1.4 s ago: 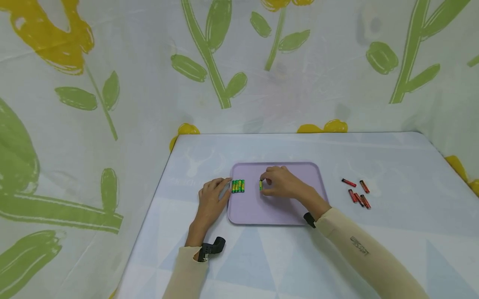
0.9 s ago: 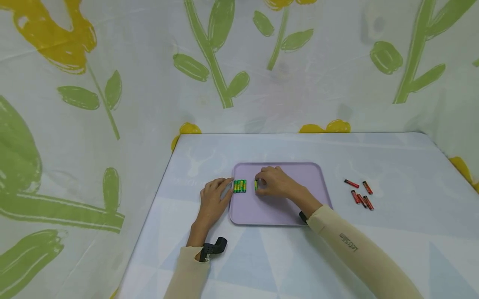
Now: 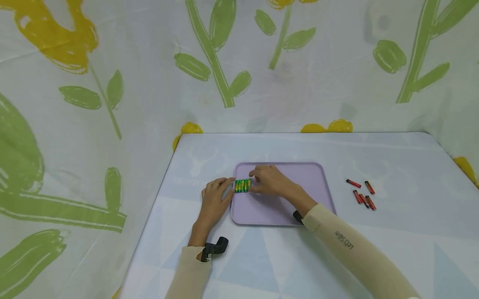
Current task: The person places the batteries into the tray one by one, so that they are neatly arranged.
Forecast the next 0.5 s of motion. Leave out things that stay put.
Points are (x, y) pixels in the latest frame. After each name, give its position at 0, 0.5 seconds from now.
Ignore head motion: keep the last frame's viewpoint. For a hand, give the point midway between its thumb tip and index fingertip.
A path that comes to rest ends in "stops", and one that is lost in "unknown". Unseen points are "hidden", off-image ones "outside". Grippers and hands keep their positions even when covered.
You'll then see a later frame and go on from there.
right hand: (249, 185) (274, 185)

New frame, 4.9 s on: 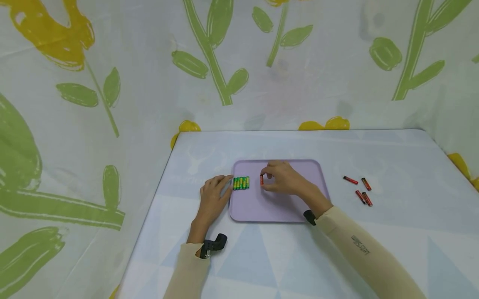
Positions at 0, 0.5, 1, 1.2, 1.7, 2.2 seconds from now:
red and black battery: (262, 180) (255, 181) (252, 182) stops
right hand: (260, 183) (253, 184) (251, 185) (250, 184) (263, 179) (301, 184)

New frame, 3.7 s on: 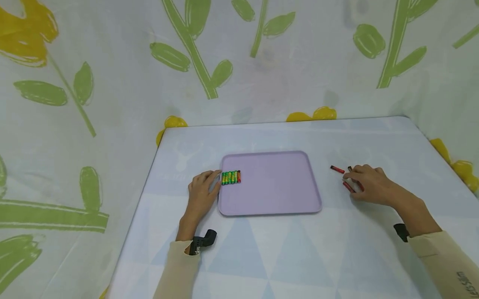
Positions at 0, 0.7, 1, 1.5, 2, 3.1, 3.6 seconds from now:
red and black battery: (348, 187) (343, 186) (327, 178) (292, 173) (265, 176) (243, 176) (242, 177)
right hand: (347, 188) (344, 188) (328, 181) (291, 177) (264, 179) (242, 179) (246, 173)

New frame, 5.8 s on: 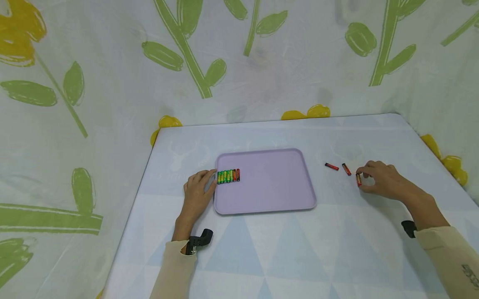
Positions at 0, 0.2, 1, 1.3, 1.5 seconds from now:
red and black battery: (358, 179) (354, 178) (305, 169) (292, 168) (281, 169)
right hand: (358, 182) (354, 181) (305, 171) (292, 171) (282, 172)

